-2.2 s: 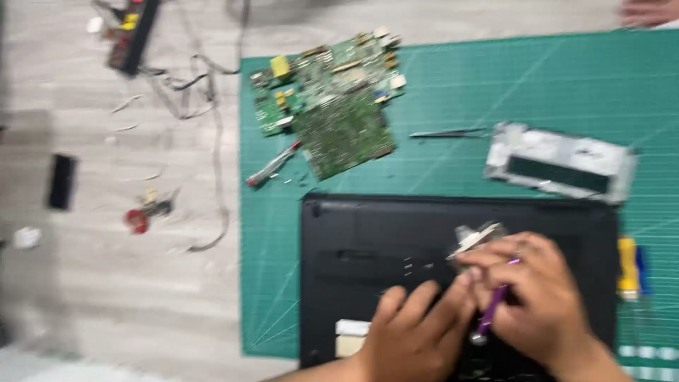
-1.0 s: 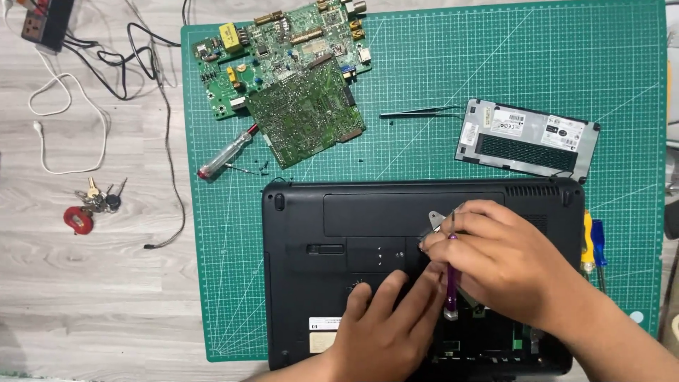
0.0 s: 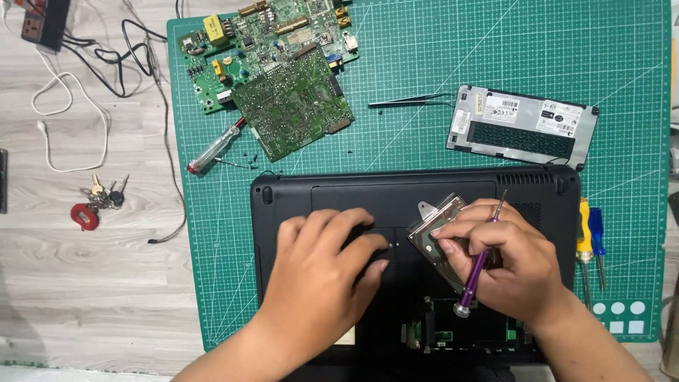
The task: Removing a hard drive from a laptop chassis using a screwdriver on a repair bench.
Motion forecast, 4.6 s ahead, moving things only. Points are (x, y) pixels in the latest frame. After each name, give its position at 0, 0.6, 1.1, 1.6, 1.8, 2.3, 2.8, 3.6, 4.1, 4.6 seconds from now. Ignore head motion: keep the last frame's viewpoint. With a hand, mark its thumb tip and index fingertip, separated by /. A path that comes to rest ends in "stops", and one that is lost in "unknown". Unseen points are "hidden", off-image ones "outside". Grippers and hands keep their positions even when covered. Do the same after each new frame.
purple precision screwdriver: (478, 263) (497, 263) (522, 356) (509, 353) (519, 335) (455, 272) (446, 266) (550, 292) (476, 205) (472, 224)
left hand: (382, 262)/(379, 245) (400, 246)/(395, 244) (419, 316)/(418, 314) (426, 313)/(434, 319) (419, 308)/(445, 300) (332, 275)/(341, 261) (337, 273)/(351, 268) (418, 325)/(430, 300) (481, 357)/(482, 295) (476, 364)/(478, 287)
right hand: (441, 243)/(471, 255) (462, 241)/(491, 251) (451, 327)/(487, 348) (454, 349)/(483, 360) (460, 303)/(489, 340) (421, 252)/(441, 259) (411, 243)/(432, 252) (549, 285)/(485, 246) (447, 241)/(459, 200) (445, 238)/(464, 214)

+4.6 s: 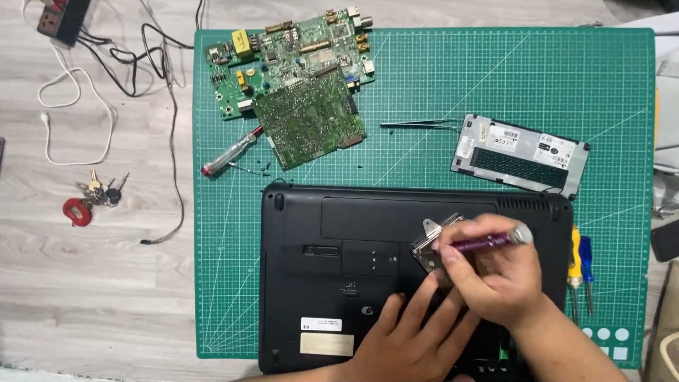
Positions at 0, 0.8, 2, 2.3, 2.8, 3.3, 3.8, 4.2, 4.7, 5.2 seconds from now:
purple precision screwdriver: (477, 243) (480, 251) (460, 278) (454, 286) (449, 281) (450, 270) (440, 271) (448, 258) (459, 247) (535, 255)
silver hard drive in bracket: (454, 259) (452, 258) (464, 282) (468, 289) (466, 288) (461, 288) (408, 304) (410, 296) (405, 294) (414, 292)
left hand: (479, 377)/(481, 304) (473, 379)/(477, 301) (446, 289)/(465, 280) (458, 298)/(486, 280) (451, 297)/(460, 268) (445, 289)/(459, 265) (436, 272)/(453, 266) (340, 270)/(352, 249) (331, 306)/(332, 281) (407, 337)/(413, 278)
right hand: (451, 255)/(470, 233) (444, 256)/(468, 251) (432, 286)/(428, 252) (437, 265)/(439, 257) (429, 271)/(447, 268) (429, 261)/(427, 255) (427, 265)/(443, 261) (430, 262)/(434, 255) (446, 255)/(438, 249) (506, 269)/(502, 259)

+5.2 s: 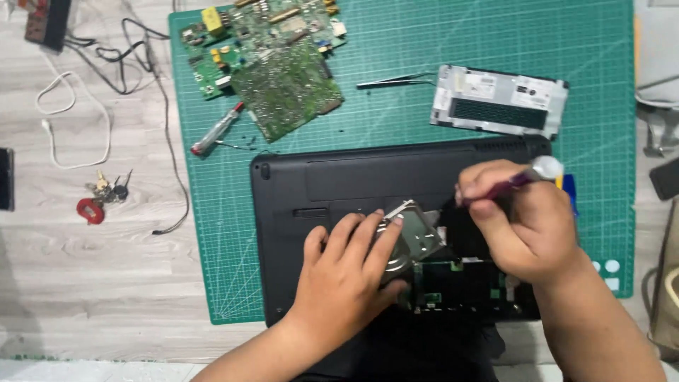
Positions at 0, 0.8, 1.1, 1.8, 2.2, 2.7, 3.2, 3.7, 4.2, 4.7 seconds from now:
purple precision screwdriver: (504, 186) (616, 296) (591, 269) (460, 181) (433, 187) (603, 232) (599, 268) (484, 305) (455, 327) (428, 322)
silver hard drive in bracket: (401, 240) (437, 224) (496, 249) (457, 221) (444, 220) stops
left hand: (397, 282)/(395, 225) (448, 291)/(395, 212) (508, 305)/(480, 253) (325, 224)/(328, 204) (349, 221)/(349, 203) (353, 216)/(351, 212) (345, 216)/(347, 218) (372, 258)/(373, 266) (383, 273)/(383, 282) (392, 281)/(399, 286)
right hand: (478, 202)/(474, 194) (595, 313)/(575, 258) (532, 262)/(551, 235) (440, 198)/(441, 192) (416, 208)/(416, 183) (564, 240)/(555, 233) (614, 262)/(598, 258) (500, 340)/(501, 317) (470, 347)/(456, 338) (438, 358)/(426, 336)

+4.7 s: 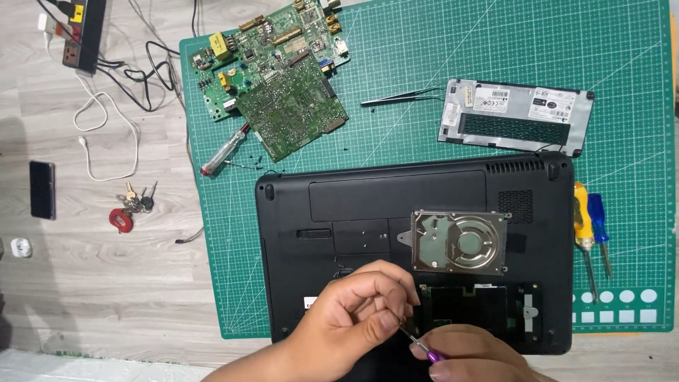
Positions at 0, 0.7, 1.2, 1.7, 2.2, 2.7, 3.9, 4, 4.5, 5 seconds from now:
purple precision screwdriver: (435, 357) (429, 350) (435, 345) (431, 345) (438, 347) (446, 351) (521, 270) (521, 270) (458, 277) (467, 282)
left hand: (393, 315)/(402, 318) (398, 309)/(396, 315) (399, 305)/(400, 310) (404, 303)/(400, 308) (412, 310)/(406, 313) (411, 330)/(410, 303) (453, 319)/(445, 283) (451, 317)/(443, 285) (440, 301)/(441, 288) (437, 298)/(437, 288)
right hand: outside/(433, 371) outside/(426, 362) outside/(428, 354) (423, 379)/(424, 352) outside/(425, 357) outside/(442, 367) (476, 251)/(484, 266) (478, 252)/(488, 263) (466, 260)/(441, 247) (475, 257)/(446, 245)

